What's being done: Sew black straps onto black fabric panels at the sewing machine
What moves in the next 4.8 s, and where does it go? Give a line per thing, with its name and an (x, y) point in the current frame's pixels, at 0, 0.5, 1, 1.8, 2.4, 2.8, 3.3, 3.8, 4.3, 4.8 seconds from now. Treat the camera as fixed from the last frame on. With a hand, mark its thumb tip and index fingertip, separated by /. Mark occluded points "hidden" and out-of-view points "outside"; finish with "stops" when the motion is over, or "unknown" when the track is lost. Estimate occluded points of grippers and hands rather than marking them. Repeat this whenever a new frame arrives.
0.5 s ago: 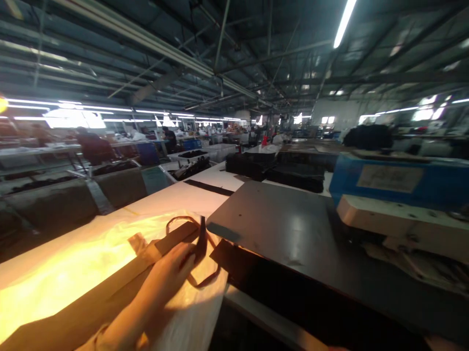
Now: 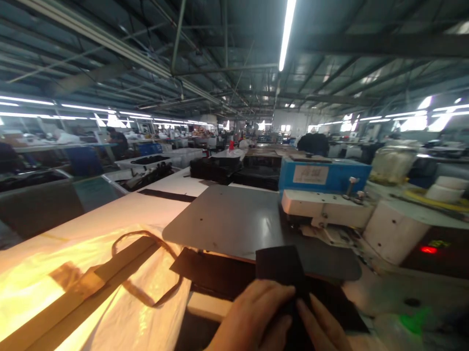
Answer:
long black fabric strip: (282, 278) (306, 288) (322, 294) (318, 290) (321, 291) (322, 292) (323, 290) (323, 286) (321, 283) (316, 276)
left hand: (288, 324)/(300, 287) (267, 235)/(269, 237) (295, 254)/(296, 246) (291, 251)/(293, 244) (292, 246)/(293, 239) (294, 246)/(293, 237) stops

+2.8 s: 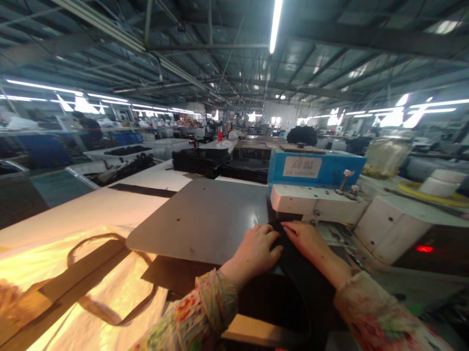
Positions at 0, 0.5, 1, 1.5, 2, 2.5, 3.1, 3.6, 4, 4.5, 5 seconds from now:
long black fabric strip: (315, 308) (316, 307) (316, 302) (314, 298) (308, 290) (304, 281) (300, 272) (293, 260) (287, 250) (282, 238) (274, 223)

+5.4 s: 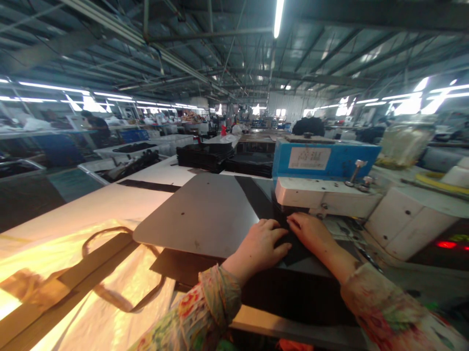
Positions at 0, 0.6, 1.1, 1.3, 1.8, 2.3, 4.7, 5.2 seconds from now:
long black fabric strip: (270, 209) (263, 198) (258, 190) (255, 190) (248, 199) (254, 227) (267, 327) (269, 335)
left hand: (292, 246)/(290, 234) (274, 233)/(279, 230) (264, 215)/(264, 218) (257, 222)/(258, 219) (244, 227)/(243, 233) (248, 285)/(253, 286) unknown
right hand: (290, 221)/(288, 223) (290, 220)/(290, 226) (291, 222)/(287, 224) (298, 236)/(290, 232) (312, 287)/(298, 281) (277, 303)/(267, 292) (281, 308)/(275, 304) (283, 315)/(276, 308)

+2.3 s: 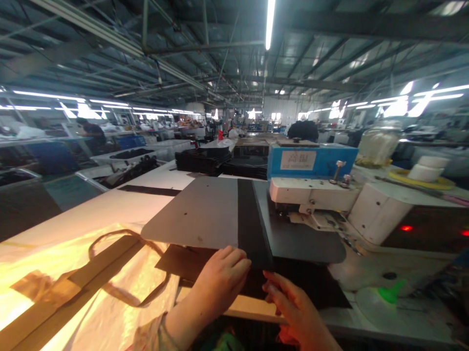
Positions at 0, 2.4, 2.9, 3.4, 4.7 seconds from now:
long black fabric strip: (251, 224) (264, 313) (266, 319) (265, 322) (272, 334)
right hand: (271, 284)/(264, 278) (274, 287)/(270, 286) (276, 292)/(271, 289) (277, 300)/(267, 288) (277, 311)/(268, 305)

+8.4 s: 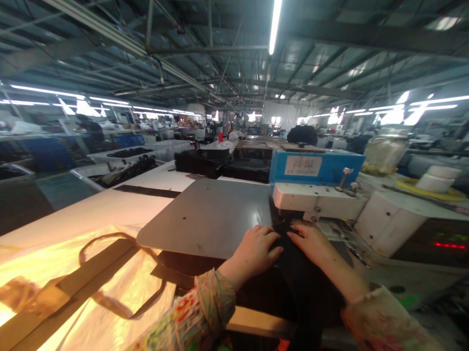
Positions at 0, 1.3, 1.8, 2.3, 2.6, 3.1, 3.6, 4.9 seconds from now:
long black fabric strip: (311, 302) (313, 296) (312, 292) (310, 288) (308, 284) (305, 276) (300, 265) (285, 238)
right hand: (288, 233)/(287, 227) (287, 224)/(282, 220) stops

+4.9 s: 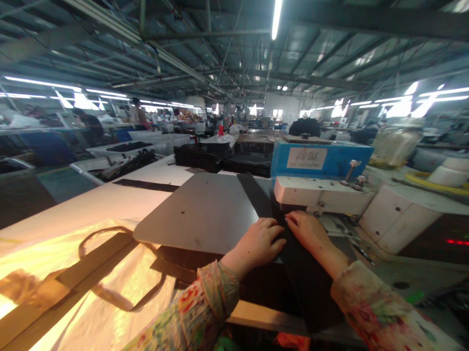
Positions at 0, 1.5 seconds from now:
long black fabric strip: (287, 234) (263, 198)
left hand: (286, 242)/(287, 231) (275, 234)/(282, 230)

